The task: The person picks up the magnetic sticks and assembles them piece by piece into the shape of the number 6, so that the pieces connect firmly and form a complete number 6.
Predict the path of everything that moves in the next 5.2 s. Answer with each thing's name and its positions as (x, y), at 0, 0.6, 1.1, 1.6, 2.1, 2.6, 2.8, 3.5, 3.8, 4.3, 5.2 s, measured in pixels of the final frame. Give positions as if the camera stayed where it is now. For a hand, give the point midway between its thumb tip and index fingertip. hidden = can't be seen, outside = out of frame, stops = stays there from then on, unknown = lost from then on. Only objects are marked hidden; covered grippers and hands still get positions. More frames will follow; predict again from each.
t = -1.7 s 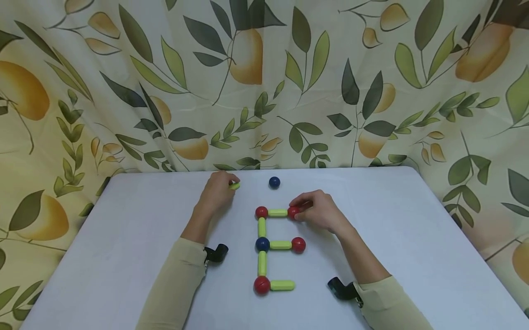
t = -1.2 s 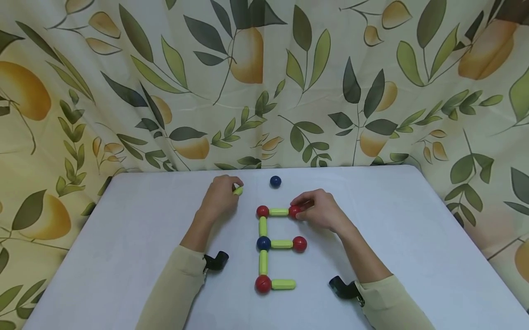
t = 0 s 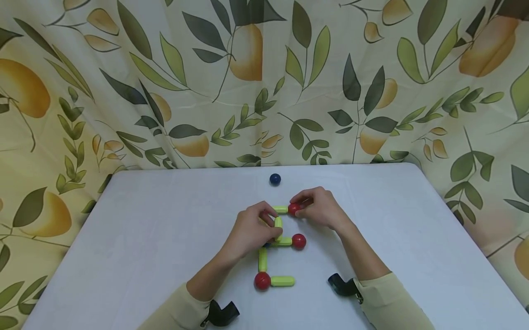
lime green magnetic stick: (279, 226) (296, 254) (301, 260) stops
left hand: (289, 224) (307, 251) (312, 257) (313, 257) (313, 257) (313, 256) (310, 253) (276, 204) (277, 205) (276, 209) (275, 208)

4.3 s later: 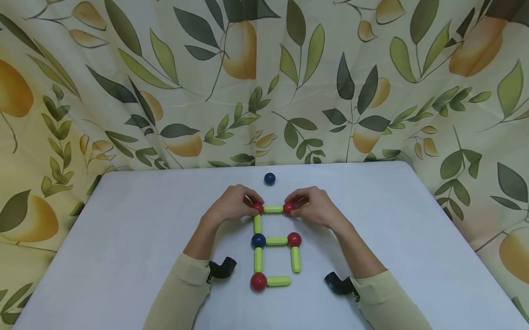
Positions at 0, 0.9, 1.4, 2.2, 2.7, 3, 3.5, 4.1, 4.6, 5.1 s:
dark blue magnetic ball: (269, 179) (269, 179) (269, 179) (269, 179) (271, 179) (274, 179) (281, 183) (295, 207) (300, 240) (300, 267)
right hand: (298, 208) (297, 207) (293, 191) (279, 178) (279, 178) (281, 178) (290, 181) (303, 206) (306, 240) (306, 267)

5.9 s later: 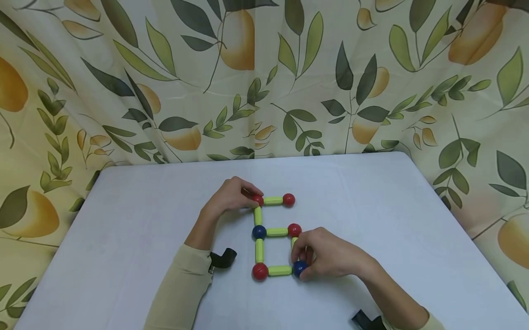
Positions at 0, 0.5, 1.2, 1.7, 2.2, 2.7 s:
left hand: (270, 200) (270, 201) (263, 200) (262, 237) (276, 273) (275, 275)
right hand: (304, 270) (302, 258) (299, 231) stops

